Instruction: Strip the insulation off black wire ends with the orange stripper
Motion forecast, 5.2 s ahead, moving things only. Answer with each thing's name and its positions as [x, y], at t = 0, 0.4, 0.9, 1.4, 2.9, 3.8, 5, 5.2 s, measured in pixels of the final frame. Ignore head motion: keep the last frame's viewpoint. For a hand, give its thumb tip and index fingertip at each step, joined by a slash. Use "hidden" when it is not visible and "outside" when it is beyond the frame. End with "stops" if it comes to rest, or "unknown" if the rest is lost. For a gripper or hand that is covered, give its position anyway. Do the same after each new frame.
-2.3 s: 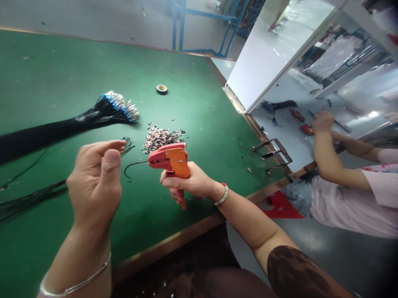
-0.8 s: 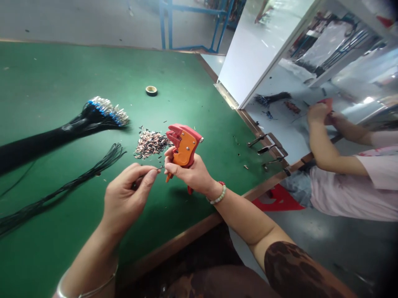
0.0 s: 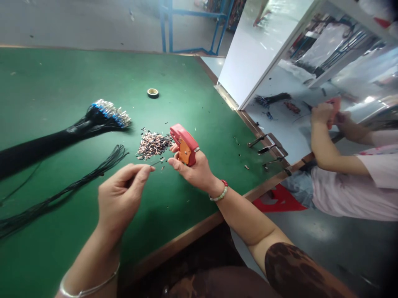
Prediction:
orange and red wire stripper: [185, 150] [183, 153] [196, 142] [197, 141] [188, 147] [185, 151] [178, 150] [176, 151]
short black wire: [148, 170] [151, 177] [162, 171] [164, 171] [160, 170] [160, 172] [138, 163] [136, 160]
left hand: [150, 169]/[153, 171] [161, 173]/[164, 176] [162, 173]/[166, 176] [163, 174]/[167, 176] [161, 173]/[162, 175] [160, 173]/[162, 177] [139, 165]/[136, 161] [138, 164]/[131, 153]
right hand: [169, 162]/[173, 152] [165, 167]/[168, 160] [173, 155]/[178, 152] [175, 151]/[180, 148] [165, 164]/[173, 157] [164, 168]/[170, 162] [166, 160]/[172, 155] [166, 161]/[174, 151]

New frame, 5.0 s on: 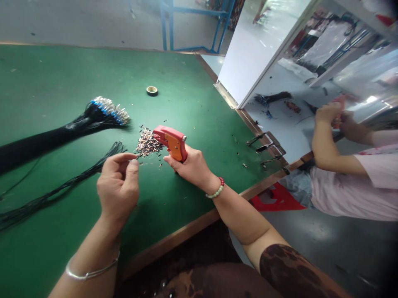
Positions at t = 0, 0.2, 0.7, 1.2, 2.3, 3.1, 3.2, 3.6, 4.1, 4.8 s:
orange and red wire stripper: [175, 147] [173, 148] [169, 147] [169, 152] [170, 159] [173, 159] [172, 159] [172, 157] [181, 148] [185, 136]
short black wire: [135, 160] [134, 156] [139, 159] [141, 167] [152, 171] [154, 174] [154, 174] [154, 175] [159, 170] [140, 160]
left hand: [136, 161]/[133, 157] [135, 160]/[128, 150] [141, 161]/[140, 160] [146, 166]/[145, 166] [152, 172]/[156, 177] [155, 174]/[158, 176] [155, 174]/[159, 175] [155, 174]/[157, 174] [160, 172]/[164, 173] [139, 163]/[147, 162]
right hand: [164, 157]/[170, 152] [163, 158]/[171, 148] [162, 164]/[161, 156] [157, 180]/[154, 166] [155, 186]/[158, 177] [157, 179]/[166, 183] [157, 178]/[166, 183] [155, 174]/[170, 181] [159, 169]/[164, 172] [168, 152]/[166, 159]

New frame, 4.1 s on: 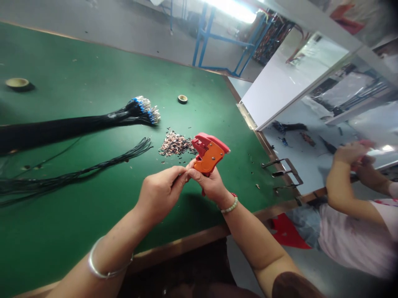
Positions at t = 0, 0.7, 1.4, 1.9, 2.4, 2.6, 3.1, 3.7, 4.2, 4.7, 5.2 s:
orange and red wire stripper: [210, 156] [218, 147] [201, 161] [200, 166] [201, 169] [200, 169] [199, 167] [200, 164] [203, 162] [202, 164] [203, 166]
short black wire: [185, 172] [171, 159] [168, 156] [175, 162] [177, 166] [176, 166] [175, 164] [172, 162] [171, 158] [175, 161] [175, 162]
left hand: [187, 174]/[188, 176] [171, 162]/[176, 163] [165, 159]/[168, 157] [171, 166]/[175, 163] [173, 169]/[177, 169] [172, 169]/[178, 168] [173, 167]/[175, 166] [169, 163]/[170, 168] [167, 162]/[170, 162] [170, 165]/[175, 164] [169, 166]/[174, 164]
right hand: [188, 171]/[188, 176] [201, 158]/[193, 164] [197, 173]/[185, 179] [196, 183]/[185, 184] [195, 186]/[189, 190] [192, 185]/[189, 189] [187, 182]/[190, 187] [189, 176]/[193, 183] [196, 179]/[189, 179] [194, 184]/[189, 183] [193, 184]/[189, 183]

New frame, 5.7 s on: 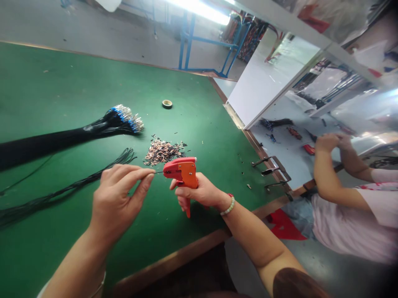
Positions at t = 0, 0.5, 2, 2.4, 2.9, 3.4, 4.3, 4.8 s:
short black wire: [156, 172] [157, 172] [156, 173] [159, 176] [158, 177] [159, 177] [146, 172] [149, 175]
left hand: [149, 177]/[152, 174] [154, 179]/[157, 173] [148, 177]/[152, 174] [153, 180]/[160, 179] [152, 181]/[158, 178] [154, 181]/[160, 178] [148, 178]/[152, 166] [153, 179]/[155, 164]
right hand: [174, 193]/[173, 189] [170, 192]/[172, 190] [175, 198]/[172, 192] [175, 202]/[171, 196] [175, 202]/[172, 197] [174, 202]/[172, 198] [172, 191]/[172, 186] [169, 189]/[173, 190]

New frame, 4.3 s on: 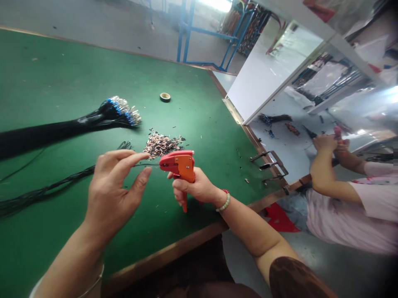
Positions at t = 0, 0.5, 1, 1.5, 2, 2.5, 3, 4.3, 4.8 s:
orange and red wire stripper: [185, 167] [183, 166] [183, 164] [185, 157] [184, 158] [184, 166] [183, 168] [183, 163] [183, 163]
short black wire: [144, 165] [147, 168] [148, 163] [144, 161] [145, 164] [149, 169] [144, 174] [131, 171] [144, 163]
left hand: [146, 170]/[149, 158] [151, 172]/[153, 156] [143, 168]/[146, 165] [140, 166]/[144, 164] [141, 167]/[144, 168] [147, 173]/[151, 174] [144, 177]/[150, 181] [142, 173]/[143, 162] [152, 172]/[150, 157]
right hand: [171, 183]/[170, 179] [168, 181]/[172, 183] [174, 179]/[171, 177] [178, 174]/[178, 171] [180, 177]/[170, 174] [188, 189]/[168, 186] [189, 187]/[166, 188] [175, 179]/[165, 184] [171, 178]/[168, 181]

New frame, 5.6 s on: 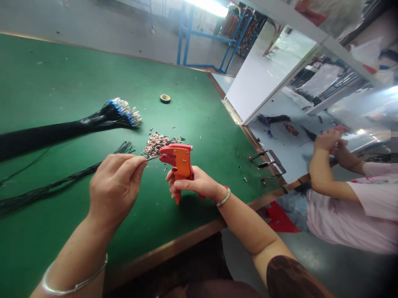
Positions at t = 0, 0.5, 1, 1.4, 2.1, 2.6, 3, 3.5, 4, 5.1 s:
orange and red wire stripper: [182, 161] [181, 166] [182, 164] [181, 164] [178, 166] [185, 156] [198, 150] [194, 153] [214, 140] [207, 139]
short black wire: [147, 160] [151, 163] [153, 165] [151, 164] [145, 165] [145, 160] [168, 172] [172, 175] [164, 170] [167, 172]
left hand: [143, 166]/[149, 161] [145, 168]/[152, 166] [143, 171]/[154, 167] [144, 170]/[151, 167] [146, 169]/[146, 158] [143, 167]/[147, 160] [163, 177]/[166, 173] [169, 180]/[172, 178] [160, 175]/[162, 173] [166, 175]/[167, 175]
right hand: [172, 186]/[168, 180] [177, 191]/[167, 185] [174, 187]/[168, 184] [170, 185]/[171, 185] [164, 188]/[173, 186] [175, 177]/[175, 173] [178, 168]/[181, 162] [172, 171]/[179, 163] [194, 147]/[196, 147] [190, 149]/[195, 147]

